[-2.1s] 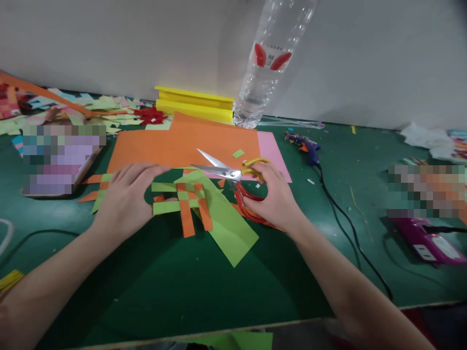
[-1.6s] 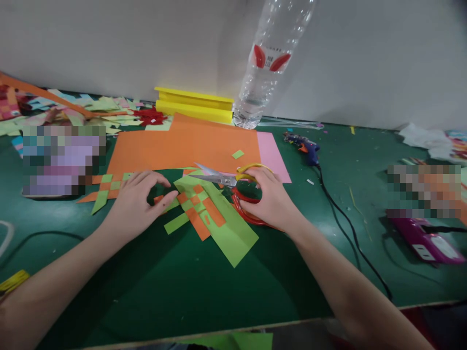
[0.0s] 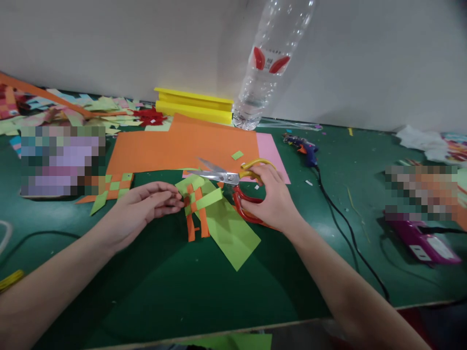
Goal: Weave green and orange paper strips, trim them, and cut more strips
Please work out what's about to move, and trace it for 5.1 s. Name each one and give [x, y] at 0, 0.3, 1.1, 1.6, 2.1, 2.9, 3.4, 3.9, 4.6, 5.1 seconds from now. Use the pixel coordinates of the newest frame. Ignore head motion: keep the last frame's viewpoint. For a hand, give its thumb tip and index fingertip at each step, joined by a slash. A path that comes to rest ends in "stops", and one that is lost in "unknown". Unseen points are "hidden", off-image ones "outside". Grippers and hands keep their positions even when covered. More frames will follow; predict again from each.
scissors with red and yellow handles: [233, 178] [232, 179] [239, 172] [240, 170] [248, 163] [252, 160] [248, 169] [227, 186] [238, 179] [218, 201]
woven green and orange paper piece: [194, 198] [199, 202] [201, 208] [200, 218] [199, 218] [198, 207] [185, 199] [183, 198] [180, 197] [189, 207]
green paper sheet: [225, 224] [225, 224] [228, 224] [228, 224] [227, 222] [214, 223] stops
left hand: [172, 190]/[174, 194] [192, 216]/[188, 206] [195, 236]/[198, 207] [192, 235]/[203, 207] [191, 235]/[201, 214] [187, 211]/[195, 211] [170, 185]/[171, 194] unknown
right hand: [241, 196]/[244, 176] [241, 197]/[243, 177] [246, 190]/[250, 170] [246, 189]/[252, 170] [249, 183]/[259, 164] [251, 181]/[264, 161] [247, 189]/[258, 168] [238, 197]/[242, 178] [241, 198]/[248, 173] [229, 219]/[233, 189]

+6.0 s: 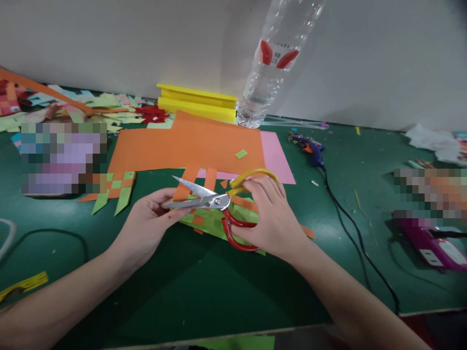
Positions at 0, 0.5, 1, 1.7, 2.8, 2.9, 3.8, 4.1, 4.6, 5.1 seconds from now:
scissors with red and yellow handles: [223, 201] [223, 200] [222, 199] [234, 187] [217, 205] [217, 205] [217, 204] [218, 201] [230, 189] [243, 175]
woven green and orange paper piece: [194, 209] [194, 209] [194, 208] [191, 203] [194, 211] [194, 211] [192, 212] [193, 211] [182, 203] [182, 202]
left hand: [191, 207]/[187, 195] [193, 204]/[191, 194] [193, 203]/[192, 194] [190, 200]/[182, 191] [191, 208]/[183, 191] [191, 208]/[183, 192] [191, 206]/[183, 193] [192, 205]/[184, 195] [184, 194]/[172, 183] [183, 193]/[171, 183]
right hand: [232, 217]/[237, 188] [234, 215]/[237, 189] [236, 215]/[235, 190] [238, 212]/[244, 182] [228, 223]/[231, 194] [227, 224]/[231, 194] [229, 222]/[231, 194] [232, 219]/[232, 195] [242, 209]/[242, 184] [247, 198]/[248, 175]

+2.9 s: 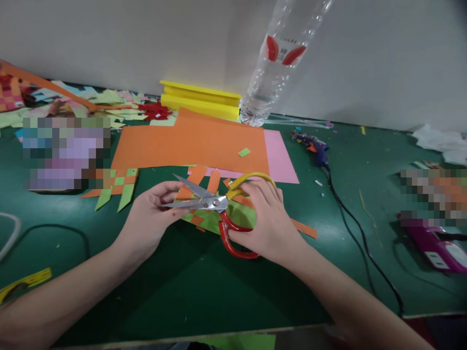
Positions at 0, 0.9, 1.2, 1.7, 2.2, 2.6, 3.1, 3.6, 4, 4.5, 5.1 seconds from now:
scissors with red and yellow handles: [220, 203] [220, 202] [221, 200] [234, 187] [246, 174] [244, 174] [244, 173] [243, 175] [247, 176] [225, 200] [225, 201]
woven green and orange paper piece: [197, 209] [195, 210] [196, 209] [185, 200] [185, 200] [182, 202] [182, 203] [180, 207] [184, 203] [194, 208] [195, 210]
left hand: [195, 206]/[186, 189] [194, 204]/[186, 191] [195, 203]/[187, 193] [187, 192]/[176, 181] [186, 191]/[174, 180] [184, 190]/[169, 182] [187, 195]/[168, 188] [187, 195]/[173, 189] [185, 190]/[174, 186] [189, 204]/[183, 192] [191, 203]/[186, 192]
right hand: [230, 223]/[235, 192] [232, 220]/[235, 193] [235, 217]/[236, 194] [245, 208]/[246, 183] [251, 197]/[252, 173] [249, 197]/[251, 172] [250, 195]/[253, 173] [249, 195]/[254, 173] [250, 198]/[259, 174] [237, 216]/[241, 189] [236, 217]/[239, 190]

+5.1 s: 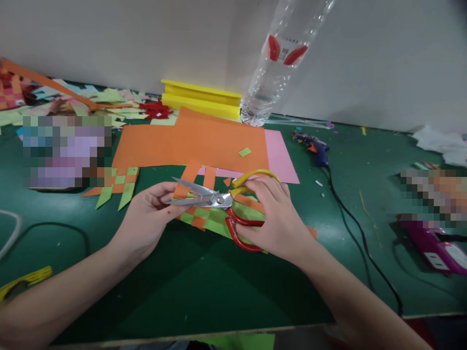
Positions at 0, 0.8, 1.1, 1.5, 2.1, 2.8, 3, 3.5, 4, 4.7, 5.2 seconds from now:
scissors with red and yellow handles: [225, 200] [226, 201] [226, 201] [227, 201] [226, 200] [228, 197] [240, 185] [230, 198] [227, 203] stops
woven green and orange paper piece: [196, 209] [196, 209] [196, 209] [196, 209] [195, 209] [195, 207] [190, 200] [190, 203] [197, 208] stops
left hand: [192, 202]/[187, 191] [193, 203]/[183, 194] [192, 204]/[183, 194] [190, 204]/[183, 190] [192, 203]/[182, 189] [192, 198]/[184, 189] [188, 192]/[175, 185] [191, 196]/[182, 191] [192, 211]/[188, 195] [193, 210]/[189, 197] [194, 206]/[189, 197]
right hand: [236, 217]/[240, 190] [238, 216]/[239, 190] [240, 218]/[240, 192] [239, 218]/[238, 193] [241, 218]/[238, 194] [244, 211]/[239, 191] [248, 207]/[247, 182] [240, 216]/[246, 188] [238, 218]/[242, 191] stops

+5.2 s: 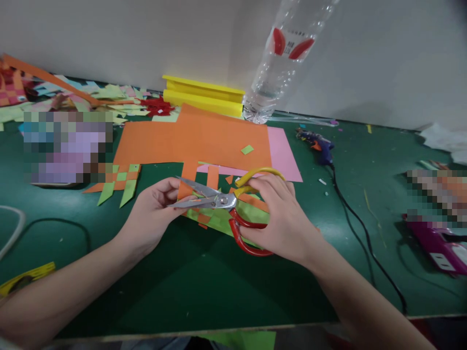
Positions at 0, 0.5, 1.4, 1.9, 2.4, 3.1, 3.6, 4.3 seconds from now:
scissors with red and yellow handles: [229, 201] [229, 201] [229, 197] [245, 181] [244, 183] [228, 198] stops
left hand: [196, 204]/[191, 195] [194, 208]/[187, 197] [196, 200]/[188, 195] [196, 196]/[181, 189] [196, 194]/[184, 184] [193, 206]/[184, 180] [197, 205]/[189, 184] [197, 204]/[189, 186]
right hand: [240, 219]/[243, 188] [240, 218]/[244, 188] [243, 214]/[243, 189] [256, 201]/[259, 178] [250, 205]/[258, 179] [239, 216]/[243, 187] stops

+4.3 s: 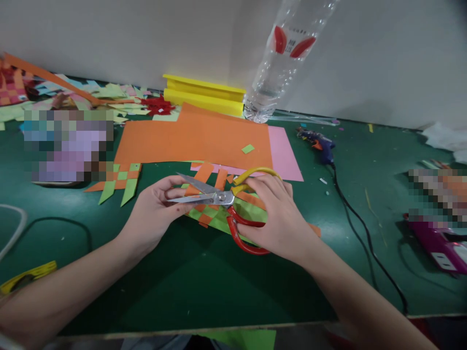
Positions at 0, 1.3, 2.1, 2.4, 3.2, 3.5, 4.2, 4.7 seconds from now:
scissors with red and yellow handles: [227, 198] [265, 158] [262, 163] stops
woven green and orange paper piece: [203, 207] [197, 202] [203, 219] [202, 215] [193, 207] [193, 206] [194, 206] [195, 212]
left hand: [198, 203]/[190, 185] [196, 193]/[190, 182] [211, 214]/[207, 208] [207, 206]/[204, 201] [194, 190]/[192, 188] [194, 190]/[193, 188] [195, 190]/[192, 187] [203, 198]/[200, 187]
right hand: [239, 217]/[241, 186] [262, 182]/[274, 161] [226, 227]/[232, 232] [241, 205]/[242, 214] [296, 165]/[289, 179] [295, 160]/[298, 178] [251, 193]/[251, 200] [245, 199]/[237, 181]

